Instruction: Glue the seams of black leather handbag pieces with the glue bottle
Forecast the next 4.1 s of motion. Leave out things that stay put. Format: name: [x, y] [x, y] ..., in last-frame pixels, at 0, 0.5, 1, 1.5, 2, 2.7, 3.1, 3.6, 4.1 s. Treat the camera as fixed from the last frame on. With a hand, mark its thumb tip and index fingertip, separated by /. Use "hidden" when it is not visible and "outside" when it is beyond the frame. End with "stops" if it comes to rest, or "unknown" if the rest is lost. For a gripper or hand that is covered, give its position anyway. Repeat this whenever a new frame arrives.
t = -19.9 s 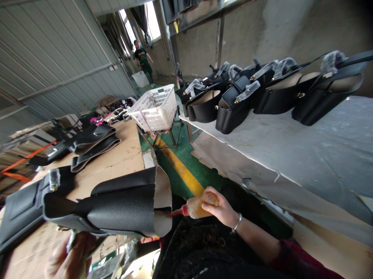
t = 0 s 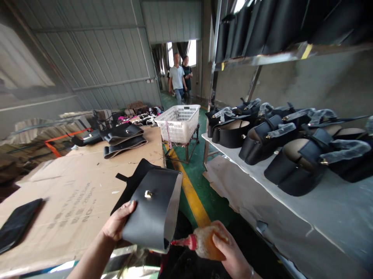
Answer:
glue bottle with red nozzle: [205, 243] [208, 233] [210, 224] [212, 215] [207, 216] [207, 209] [207, 214] [208, 216] [206, 209]
black leather handbag piece: [150, 206] [157, 198] [142, 165] [145, 199] [146, 200] [147, 201] [149, 203] [148, 206] [148, 206]
left hand: [138, 205]/[143, 204] [153, 181]/[157, 176] [120, 174]/[122, 169] [129, 222]/[133, 218] [131, 221]/[136, 218] [132, 222]/[137, 217] [135, 223]/[138, 222] stops

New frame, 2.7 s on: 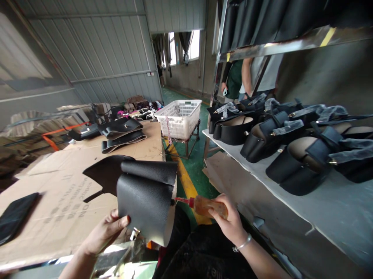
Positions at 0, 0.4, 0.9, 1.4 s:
left hand: [128, 220]/[133, 215] [131, 221]/[134, 220] stops

